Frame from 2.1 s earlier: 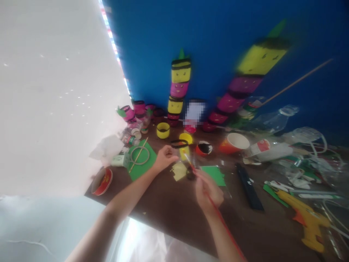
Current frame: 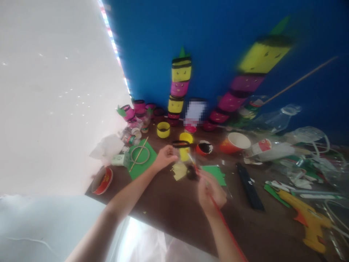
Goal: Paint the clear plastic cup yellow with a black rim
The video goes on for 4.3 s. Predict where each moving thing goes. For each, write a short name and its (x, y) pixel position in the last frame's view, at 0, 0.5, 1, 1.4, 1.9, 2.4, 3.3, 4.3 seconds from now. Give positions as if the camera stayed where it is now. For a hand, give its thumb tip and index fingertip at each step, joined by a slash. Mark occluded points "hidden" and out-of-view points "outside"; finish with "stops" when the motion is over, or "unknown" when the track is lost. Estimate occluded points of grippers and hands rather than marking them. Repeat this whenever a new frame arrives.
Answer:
long red paintbrush: (215, 202) (215, 202) (212, 206) (213, 206) (212, 205) (213, 207) (211, 207) (220, 180)
left hand: (178, 157)/(174, 151) (171, 147)/(172, 146) (172, 149)/(173, 145) (171, 148)/(173, 145) (171, 149)/(173, 145) (174, 149)/(172, 146) (174, 150)/(172, 146) (175, 151)/(177, 148)
right hand: (202, 178)/(198, 175) (201, 179)/(200, 175) (197, 179)/(195, 175) (199, 180)/(196, 177) (198, 180)/(195, 177) (199, 182)/(196, 180) (196, 183)/(192, 180) (211, 173)/(210, 172)

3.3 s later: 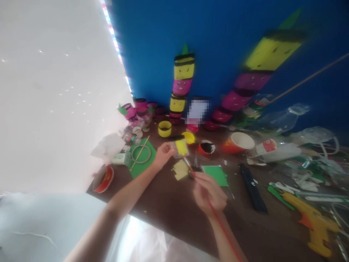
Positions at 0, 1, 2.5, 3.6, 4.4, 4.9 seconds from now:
clear plastic cup with yellow paint and black rim: (180, 148) (182, 150) stops
long red paintbrush: (212, 208) (223, 181) (224, 184) (224, 183) (229, 182) (225, 187)
left hand: (175, 149)/(174, 145) (177, 151)/(178, 147) (179, 154)/(181, 149) (177, 151)/(180, 149) unknown
right hand: (197, 183)/(194, 180) (213, 173)/(212, 172) (204, 172)/(203, 172) (206, 173)/(205, 172) (218, 173)/(215, 172) (204, 174)/(202, 174)

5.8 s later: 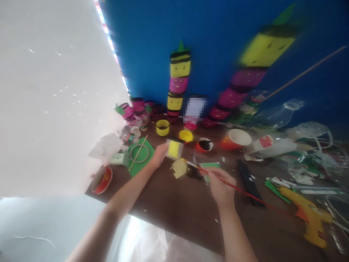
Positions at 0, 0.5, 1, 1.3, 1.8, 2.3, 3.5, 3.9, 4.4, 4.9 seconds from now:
clear plastic cup with yellow paint and black rim: (174, 148) (176, 147) (170, 141) (171, 140) (181, 150) (183, 151) (182, 150) (177, 146) (172, 140) (173, 139)
long red paintbrush: (224, 181) (230, 173) (229, 157) (233, 160) (233, 177) (228, 180) (229, 179) (247, 178) (216, 143) (211, 144)
left hand: (168, 144)/(174, 145) (171, 146)/(171, 142) (168, 143)/(164, 141) (170, 144)/(166, 141) (179, 152)/(175, 149) (181, 154)/(176, 150) (180, 153)/(175, 149) (174, 147)/(171, 145) (171, 143)/(165, 142) (171, 143)/(167, 142)
right hand: (207, 171)/(206, 170) (221, 163)/(220, 162) (201, 143)/(199, 143) (202, 141)/(201, 140) (213, 170)/(213, 169) (206, 171)/(204, 170) (207, 168)/(206, 168) (221, 162)/(220, 161) (196, 139)/(193, 139) (194, 142)/(190, 140)

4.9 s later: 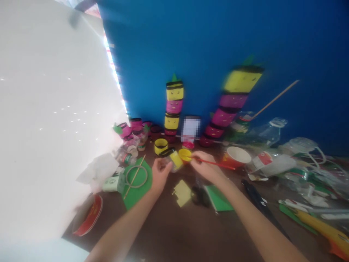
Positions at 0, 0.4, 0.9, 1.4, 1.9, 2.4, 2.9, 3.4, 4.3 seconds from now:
clear plastic cup with yellow paint and black rim: (172, 159) (172, 159) (175, 161) (180, 165) stops
long red paintbrush: (212, 162) (215, 163) (242, 186) (230, 209) (221, 213) (219, 213) stops
left hand: (171, 162)/(166, 161) (171, 162)/(166, 161) (173, 165)/(169, 162) (180, 171)/(171, 166) (182, 174)/(172, 167) (182, 174)/(172, 167) (181, 173)/(171, 168) (182, 174)/(172, 168) (183, 175)/(172, 168)
right hand: (194, 161)/(190, 159) (196, 161)/(193, 162) (224, 175)/(220, 173) (212, 195)/(208, 188) (205, 198)/(201, 191) (203, 198)/(199, 192) (205, 199)/(200, 197) (204, 198)/(200, 194) (202, 198)/(199, 194)

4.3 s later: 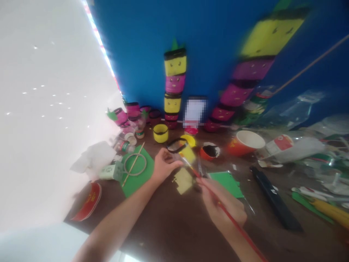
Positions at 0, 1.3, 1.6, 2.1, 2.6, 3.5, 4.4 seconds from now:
long red paintbrush: (222, 206) (222, 207) (222, 206) (224, 207) (225, 206) (228, 209) (231, 207)
left hand: (184, 162)/(172, 156) (183, 163)/(171, 156) (181, 161)/(170, 156) (177, 156)/(167, 155) (180, 161)/(170, 157) (179, 159)/(169, 155) (181, 162)/(170, 156)
right hand: (204, 187)/(201, 183) (204, 187)/(199, 183) (203, 186)/(200, 183) (207, 187)/(201, 184) (208, 186)/(203, 183) (212, 191)/(207, 187) (214, 190)/(209, 183)

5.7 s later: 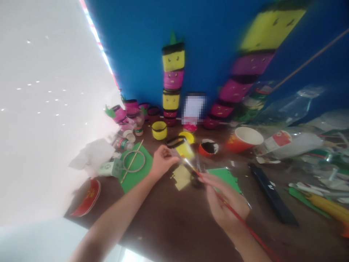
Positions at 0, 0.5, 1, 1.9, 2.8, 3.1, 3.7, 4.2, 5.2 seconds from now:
long red paintbrush: (226, 205) (227, 202) (230, 201) (233, 203) (218, 206) (219, 207) (221, 209) (218, 207) (217, 207)
right hand: (210, 186)/(202, 181) (207, 184)/(202, 175) (213, 184)/(207, 176) (220, 188)/(211, 181) (207, 192)/(199, 185) (208, 192)/(200, 186) (208, 192)/(200, 187) (207, 193)/(199, 188) (202, 187)/(196, 180)

